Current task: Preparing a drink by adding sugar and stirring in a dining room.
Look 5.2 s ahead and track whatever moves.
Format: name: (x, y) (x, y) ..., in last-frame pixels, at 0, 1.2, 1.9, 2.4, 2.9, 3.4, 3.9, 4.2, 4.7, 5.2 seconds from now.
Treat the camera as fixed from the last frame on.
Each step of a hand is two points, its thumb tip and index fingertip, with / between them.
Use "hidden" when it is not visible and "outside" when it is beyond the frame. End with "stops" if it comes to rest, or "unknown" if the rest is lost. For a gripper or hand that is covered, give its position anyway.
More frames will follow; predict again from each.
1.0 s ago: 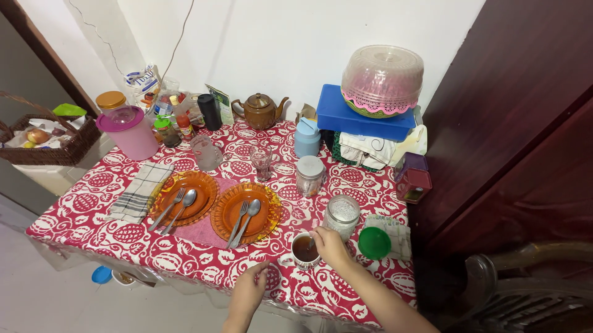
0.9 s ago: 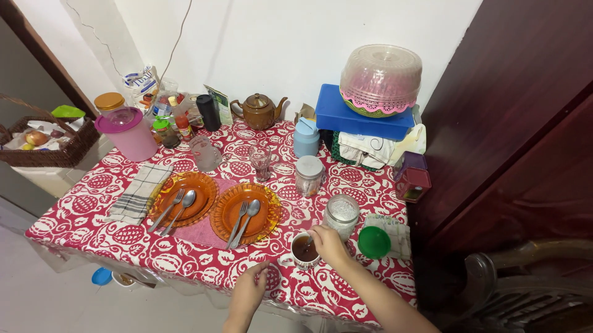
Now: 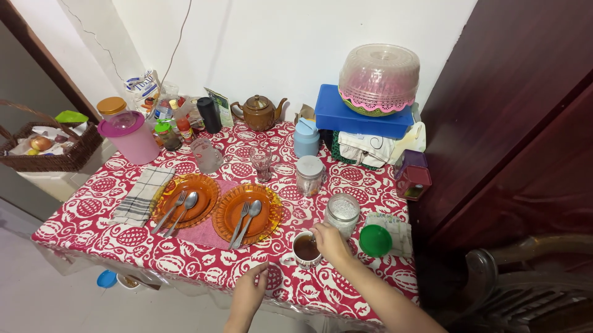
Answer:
metal teaspoon: (313, 240) (309, 243) (308, 244) (314, 243) (309, 241) (312, 241) (324, 246) stops
green jar lid: (375, 240) (375, 240) (375, 240) (375, 240) (375, 240) (375, 240) (369, 236) (366, 235) (372, 226) (355, 187)
left hand: (266, 271)/(266, 264) (264, 272)/(265, 265) (263, 273)/(265, 266) (264, 272)/(267, 265) (280, 264)/(278, 256) (283, 260)/(284, 252) (283, 258)/(282, 254) (281, 257)/(282, 253) (280, 254)/(281, 250) (318, 224)/(318, 208)
right hand: (313, 228)/(314, 227) (309, 230)/(312, 232) (308, 228)/(311, 230) (310, 228)/(313, 230) (312, 229)/(312, 229) (314, 227)/(316, 230) (366, 225)/(376, 217) (357, 256)/(368, 221) (359, 241)/(372, 209) (345, 191)/(364, 176)

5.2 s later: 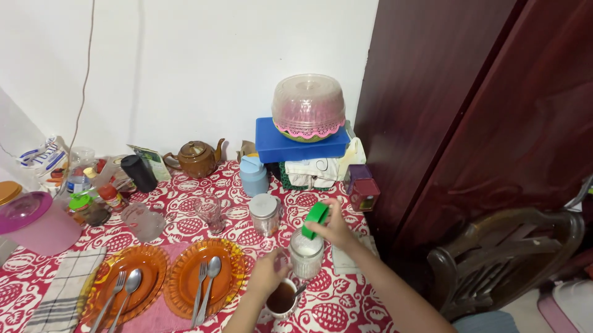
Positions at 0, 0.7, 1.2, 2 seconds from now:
green jar lid: (315, 220) (304, 239) (306, 246) (306, 248)
left hand: (288, 267)/(284, 249) (312, 273)/(296, 241) (311, 275)/(292, 241) (311, 275)/(292, 240)
right hand: (307, 226)/(321, 205) (310, 261)/(314, 236) (317, 272)/(305, 231) (291, 251)/(305, 231)

